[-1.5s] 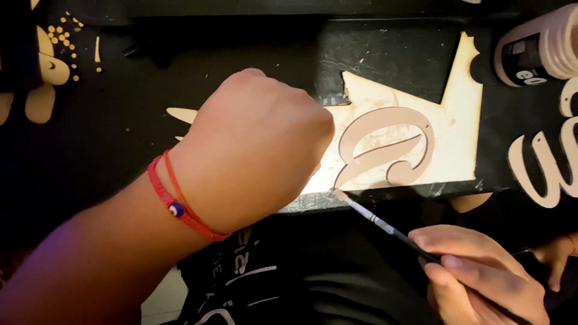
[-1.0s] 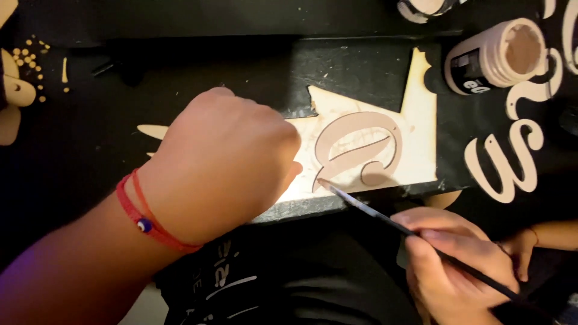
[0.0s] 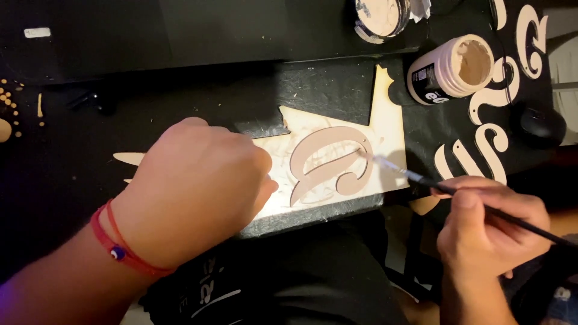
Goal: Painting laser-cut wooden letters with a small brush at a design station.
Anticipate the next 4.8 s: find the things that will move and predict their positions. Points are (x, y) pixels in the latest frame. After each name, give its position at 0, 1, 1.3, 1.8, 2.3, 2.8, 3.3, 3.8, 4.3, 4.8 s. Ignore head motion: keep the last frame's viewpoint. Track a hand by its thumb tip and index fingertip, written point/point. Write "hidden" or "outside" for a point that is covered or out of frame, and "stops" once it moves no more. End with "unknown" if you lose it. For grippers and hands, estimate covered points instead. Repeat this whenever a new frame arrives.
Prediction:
small black-handled paintbrush: (452, 191) (453, 174) (449, 173) (500, 219) (489, 209) (499, 224) (475, 222) (474, 247) (499, 247) (522, 257)
wooden cursive letter a: (331, 165) (331, 165) (331, 165) (331, 165) (332, 167) (333, 163) (330, 162) (330, 167) (353, 184) (348, 164)
left hand: (266, 184)/(234, 196) (248, 177)/(232, 206) (252, 175)/(230, 202) (282, 176)/(241, 190) (310, 178)/(300, 175) (315, 185)/(326, 160) (319, 200)/(338, 132) (304, 182)/(338, 123) (314, 258)/(333, 227) (331, 261)/(343, 206)
right hand: (469, 187)/(474, 199) (478, 164)/(493, 181) (450, 157)/(448, 174) (569, 224)/(529, 244) (550, 235)/(530, 221) (528, 250)/(536, 245) (467, 261)/(475, 261) (517, 269)/(502, 260) (563, 289)/(526, 256) outside/(549, 282)

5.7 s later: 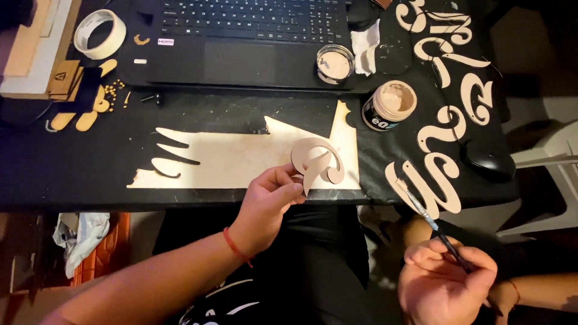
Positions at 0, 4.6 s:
wooden cursive letter n: (449, 25) outside
left hand: (303, 188)/(290, 197) outside

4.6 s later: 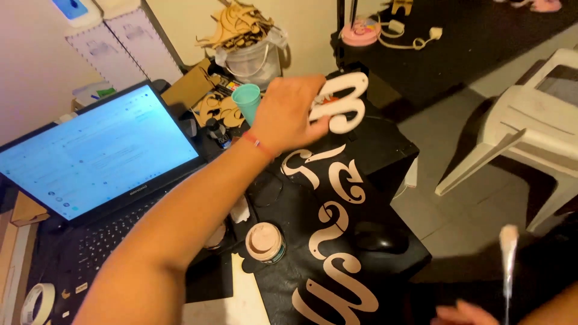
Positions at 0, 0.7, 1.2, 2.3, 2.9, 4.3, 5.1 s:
small black-handled paintbrush: hidden outside outside (283, 250) (293, 236) (302, 249) (245, 314)
wooden cursive letter n: (338, 104) outside outside outside outside outside outside
left hand: (328, 115)/(320, 98) outside unknown

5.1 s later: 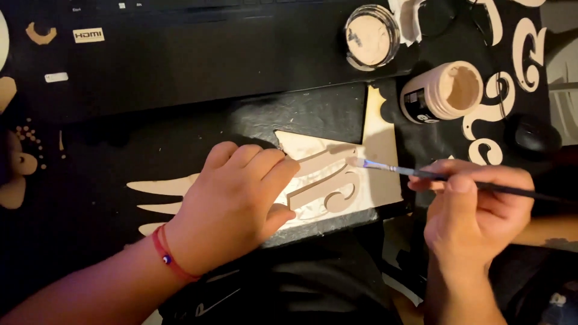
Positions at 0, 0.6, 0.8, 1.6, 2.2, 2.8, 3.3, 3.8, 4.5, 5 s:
small black-handled paintbrush: (447, 178) (421, 169) (415, 166) (421, 168) (421, 167) (444, 160) (434, 168) (436, 157) (441, 172) (445, 162)
left hand: (289, 212)/(286, 179) (303, 209)/(297, 210) (299, 206)/(280, 224) (292, 203)/(278, 223) (291, 198)/(278, 221) (288, 199)/(280, 218) (288, 199)/(278, 219) (287, 197)/(279, 217) (289, 201)/(283, 217) (287, 200)/(279, 219)
right hand: (463, 175)/(472, 176) (428, 162)/(439, 166) (416, 158)/(426, 164) (415, 157)/(425, 166) (400, 156)/(409, 162) (442, 148)/(453, 158) (431, 156)/(440, 166) (421, 146)/(431, 154) (434, 160)/(443, 170) (446, 152)/(453, 161)

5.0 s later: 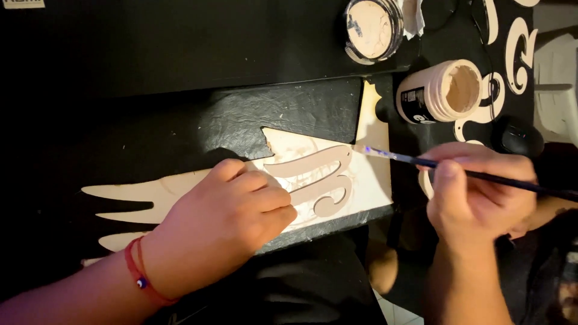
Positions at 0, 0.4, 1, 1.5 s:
small black-handled paintbrush: (447, 168) (443, 187) (377, 177) (383, 175)
left hand: (277, 206)/(268, 226) (277, 205)/(262, 232) (274, 210)/(258, 238) (269, 216)/(256, 242)
right hand: (451, 158)/(455, 166) (451, 184)/(470, 185) (384, 165)/(393, 171) (377, 167)/(382, 169)

